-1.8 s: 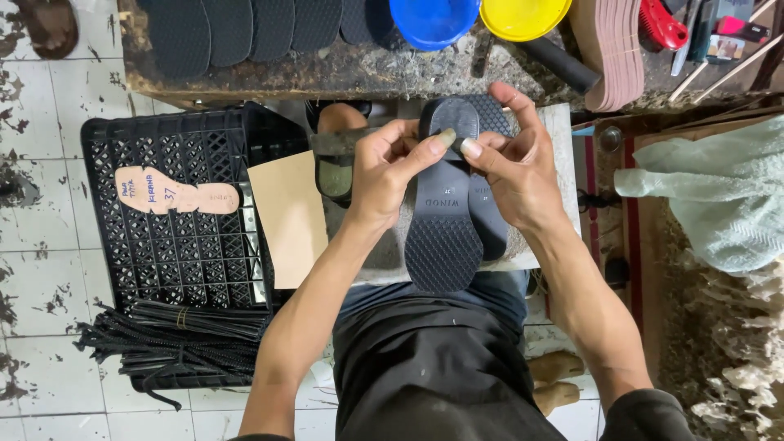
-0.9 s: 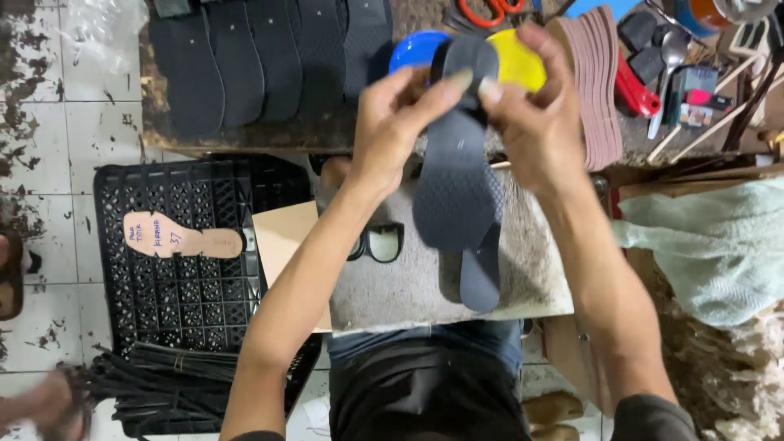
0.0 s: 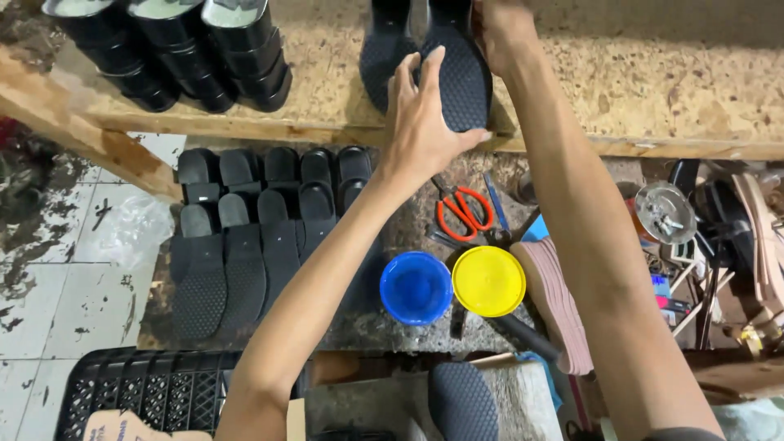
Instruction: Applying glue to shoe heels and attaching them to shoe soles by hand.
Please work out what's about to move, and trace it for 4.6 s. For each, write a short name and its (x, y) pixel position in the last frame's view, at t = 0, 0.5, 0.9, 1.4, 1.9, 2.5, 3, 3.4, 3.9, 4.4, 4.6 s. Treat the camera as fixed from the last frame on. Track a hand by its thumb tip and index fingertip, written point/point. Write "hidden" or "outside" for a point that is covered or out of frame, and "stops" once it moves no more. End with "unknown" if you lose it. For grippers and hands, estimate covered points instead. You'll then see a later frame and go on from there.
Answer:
left hand: (485, 131)/(437, 49) (483, 113)/(436, 55) (486, 113)/(437, 58) (432, 240)/(429, 219) outside outside outside outside outside outside outside

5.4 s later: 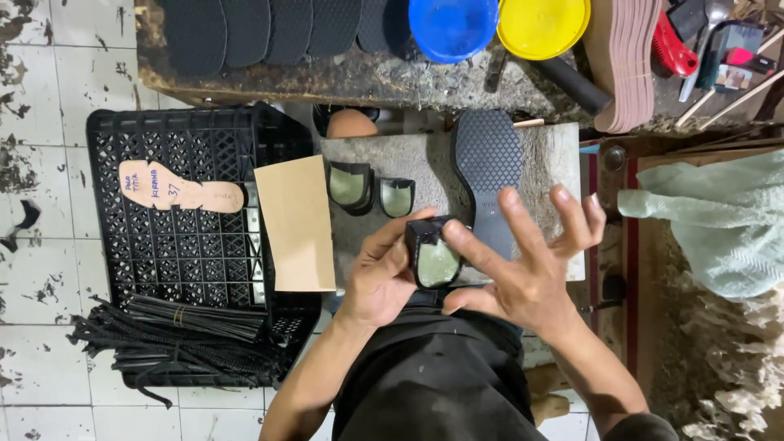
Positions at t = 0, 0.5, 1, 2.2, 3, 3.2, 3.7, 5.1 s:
black block heel with greenish top: (435, 252) (446, 240) (436, 238) (477, 262) (533, 219) (512, 220) (465, 238) (460, 232)
black textured rubber sole: (490, 184) (490, 184) (490, 184) (490, 184) (432, 254) (440, 294) (446, 280) (449, 280)
left hand: (403, 245)/(426, 212) (412, 230)/(441, 203) (399, 229)/(429, 198) (444, 228)/(472, 215) (416, 232)/(414, 236) (450, 226)/(455, 231) (435, 226)/(455, 208) (431, 239)/(453, 219)
right hand: (441, 317)/(445, 232) (428, 342)/(424, 257) (449, 314)/(458, 235) (514, 268)/(474, 184) (579, 221)/(551, 155) (557, 226)/(533, 162) (458, 274)/(553, 204) (461, 262)/(538, 219)

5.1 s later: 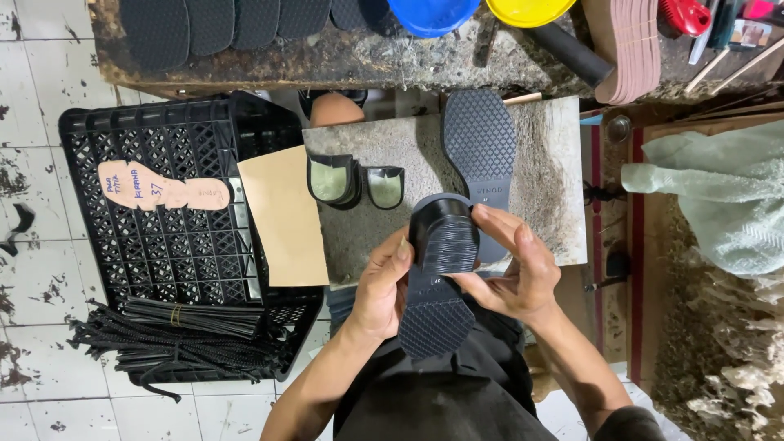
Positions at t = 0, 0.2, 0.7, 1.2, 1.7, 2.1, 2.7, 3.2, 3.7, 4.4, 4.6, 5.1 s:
black block heel with greenish top: (443, 235) (444, 236) (444, 232) (441, 230) (438, 228) (432, 201) (440, 214) (441, 202) (441, 176) (446, 194) (450, 216) (451, 206)
black textured rubber sole: (437, 282) (437, 282) (436, 280) (433, 277) (433, 277) (431, 258) (433, 260) (436, 255) (442, 244) (443, 250) (445, 263) (447, 259)
left hand: (414, 242)/(438, 219) (414, 242)/(439, 220) (411, 238)/(437, 222) (411, 236)/(434, 215) (411, 235)/(431, 216) (407, 209)/(425, 190) (438, 245)/(424, 202) (439, 226)/(425, 194) (439, 195)/(427, 177) (446, 224)/(432, 193) (446, 255)/(433, 214) (443, 241)/(433, 204)
right hand: (447, 267)/(525, 223) (449, 265)/(523, 223) (445, 262)/(512, 220) (442, 260)/(502, 217) (439, 258)/(505, 206) (472, 217)/(490, 151) (460, 240)/(502, 147) (459, 224)/(498, 142) (460, 197)/(489, 131) (461, 227)/(498, 137) (464, 254)/(509, 153) (464, 243)/(516, 152)

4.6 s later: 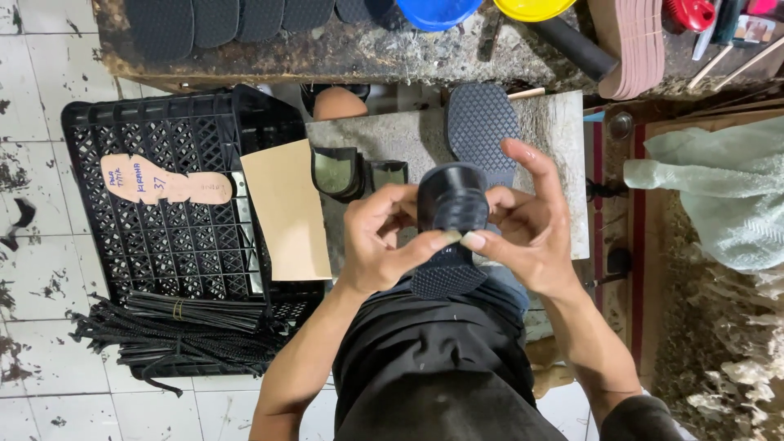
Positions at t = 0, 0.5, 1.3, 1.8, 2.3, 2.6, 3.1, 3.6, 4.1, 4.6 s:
black block heel with greenish top: (453, 202) (454, 192) (454, 160) (467, 121) hidden hidden hidden hidden hidden hidden
black textured rubber sole: (448, 247) (450, 244) (446, 228) (455, 197) outside outside outside outside outside hidden
left hand: (450, 239)/(436, 200) (446, 226)/(436, 190) (453, 179)/(440, 163) (464, 144)/(449, 125) outside outside unknown
right hand: (467, 240)/(512, 139) (467, 230)/(519, 138) (479, 182)/(494, 128) (489, 155)/(522, 81) outside outside outside outside unknown

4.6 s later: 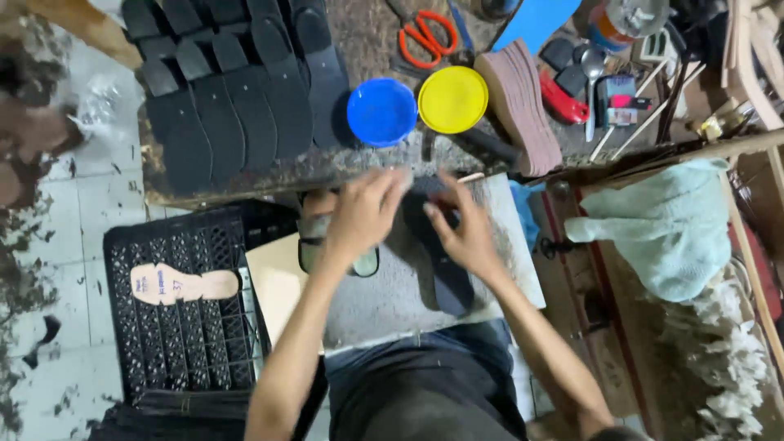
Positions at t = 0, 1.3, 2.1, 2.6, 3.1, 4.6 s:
black block heel with greenish top: (365, 262) (387, 288) (386, 311) (396, 286) (397, 298) (398, 299)
left hand: (407, 183)/(410, 176) (393, 303)/(368, 274) (396, 334)/(376, 301) (356, 300)/(357, 269) (361, 316)/(359, 279) (349, 294)/(364, 264)
right hand: (429, 207)/(438, 173) (363, 169)/(373, 127) (365, 165)/(383, 166) (374, 350)/(358, 289) (367, 378)/(350, 313) (384, 368)/(376, 303)

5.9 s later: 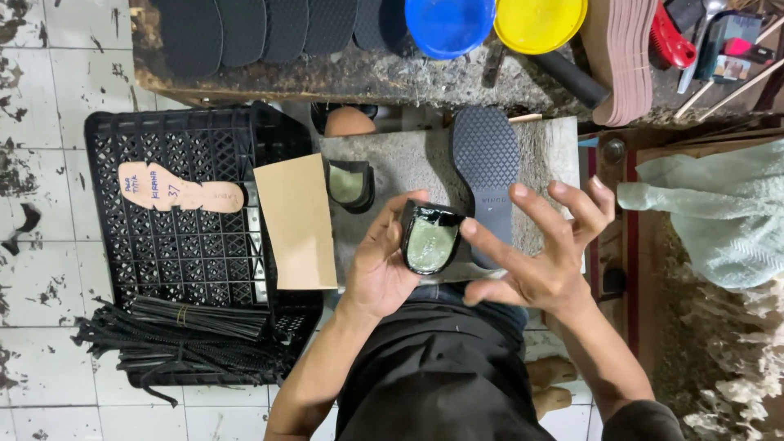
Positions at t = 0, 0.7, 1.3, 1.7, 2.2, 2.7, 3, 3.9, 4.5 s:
black block heel with greenish top: (431, 238) (437, 233) (471, 272) (506, 238) (525, 225) (493, 227) (466, 237) (469, 240) (465, 245)
black textured rubber sole: (488, 185) (488, 185) (488, 185) (491, 182) (489, 197) (450, 297) (448, 281) (455, 287) (459, 286)
left hand: (396, 224)/(422, 199) (404, 220)/(429, 199) (451, 243)/(462, 214) (490, 256)/(468, 256) (451, 250)/(438, 243) (423, 233)/(476, 249) (430, 235)/(450, 214) (434, 248)/(455, 226) (433, 249)/(457, 228)
right hand: (460, 306)/(462, 229) (452, 344)/(438, 270) (495, 301)/(460, 207) (535, 260)/(533, 166) (556, 247)/(561, 160) (520, 246)/(526, 166) (470, 276)/(545, 191) (461, 266)/(553, 215) (466, 275)/(545, 233)

